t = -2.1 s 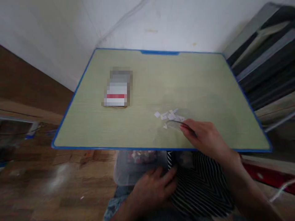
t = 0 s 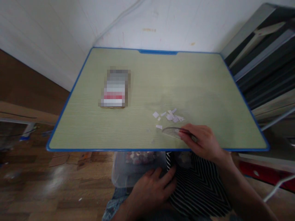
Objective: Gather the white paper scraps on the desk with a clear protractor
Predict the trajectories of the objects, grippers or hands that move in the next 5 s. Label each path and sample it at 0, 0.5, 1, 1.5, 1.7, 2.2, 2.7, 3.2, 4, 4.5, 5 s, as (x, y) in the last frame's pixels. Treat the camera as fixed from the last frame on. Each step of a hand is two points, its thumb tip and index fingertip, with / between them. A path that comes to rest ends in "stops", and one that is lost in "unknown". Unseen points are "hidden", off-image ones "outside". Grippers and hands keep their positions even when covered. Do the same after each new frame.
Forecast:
clear protractor: (172, 132) (176, 125) (187, 128) (176, 121) (180, 120) (188, 130) (182, 141) (183, 135) (185, 139) (188, 130) (179, 127)
right hand: (180, 133)/(181, 136) (182, 129)/(182, 131) (194, 129)/(196, 134) (180, 122)/(182, 126) (188, 124)/(190, 128) (195, 133)/(196, 136) (192, 144)/(193, 147) (192, 140)/(190, 141) (193, 142)/(193, 144) (195, 134)/(194, 137) (186, 132)/(185, 134)

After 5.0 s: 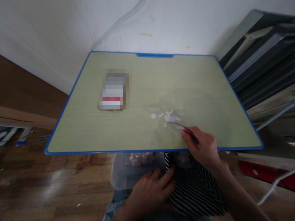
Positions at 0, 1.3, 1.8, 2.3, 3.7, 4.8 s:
clear protractor: (177, 128) (165, 119) (178, 128) (176, 117) (178, 121) (177, 123)
white paper scraps: (169, 118) (165, 118) (170, 119) (173, 120) (173, 122) (173, 126)
right hand: (184, 132)/(183, 134) (170, 121)/(171, 124) (183, 131)/(185, 134) (181, 121)/(183, 124) (183, 124)/(184, 127) (184, 126)/(185, 129)

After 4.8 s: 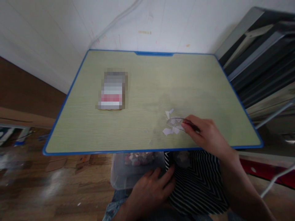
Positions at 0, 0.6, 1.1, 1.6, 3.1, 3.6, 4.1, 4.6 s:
clear protractor: (177, 123) (192, 123) (182, 125) (188, 129) (188, 130) (184, 125) (177, 125) (193, 118)
white paper scraps: (173, 126) (176, 126) (175, 126) (176, 130) (178, 133) stops
right hand: (183, 126)/(184, 128) (199, 127)/(199, 130) (190, 128)/(191, 131) (193, 130)/(196, 136) (194, 132)/(195, 136) (190, 128)/(190, 130) (187, 128)/(187, 130) (199, 122)/(199, 125)

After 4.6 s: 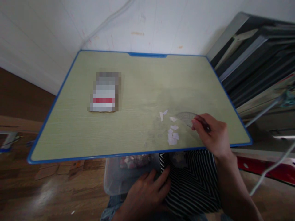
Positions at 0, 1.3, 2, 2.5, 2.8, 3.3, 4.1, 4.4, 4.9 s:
clear protractor: (187, 118) (182, 121) (179, 116) (186, 111) (179, 115) (189, 114) (187, 127) (179, 132) (180, 139)
white paper scraps: (173, 134) (173, 134) (173, 134) (173, 133) (173, 134) (173, 134) (173, 135) (173, 137) (177, 142)
right hand: (193, 123)/(192, 126) (188, 124)/(189, 126) (185, 116)/(187, 120) (191, 115)/(191, 118) (185, 119)/(186, 121) (192, 117)/(193, 120) (196, 130)/(193, 131) (190, 133)/(185, 133) (187, 142)/(178, 142)

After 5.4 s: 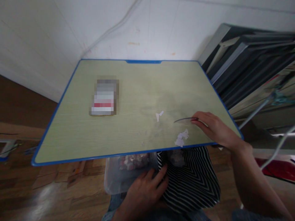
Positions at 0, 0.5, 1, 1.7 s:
clear protractor: (185, 120) (184, 144) (168, 113) (187, 124)
white paper scraps: (182, 138) (184, 147) (159, 116) (178, 128)
right hand: (192, 123)/(191, 124) (192, 142)/(193, 146) (176, 113)/(176, 115) (194, 123)/(195, 127)

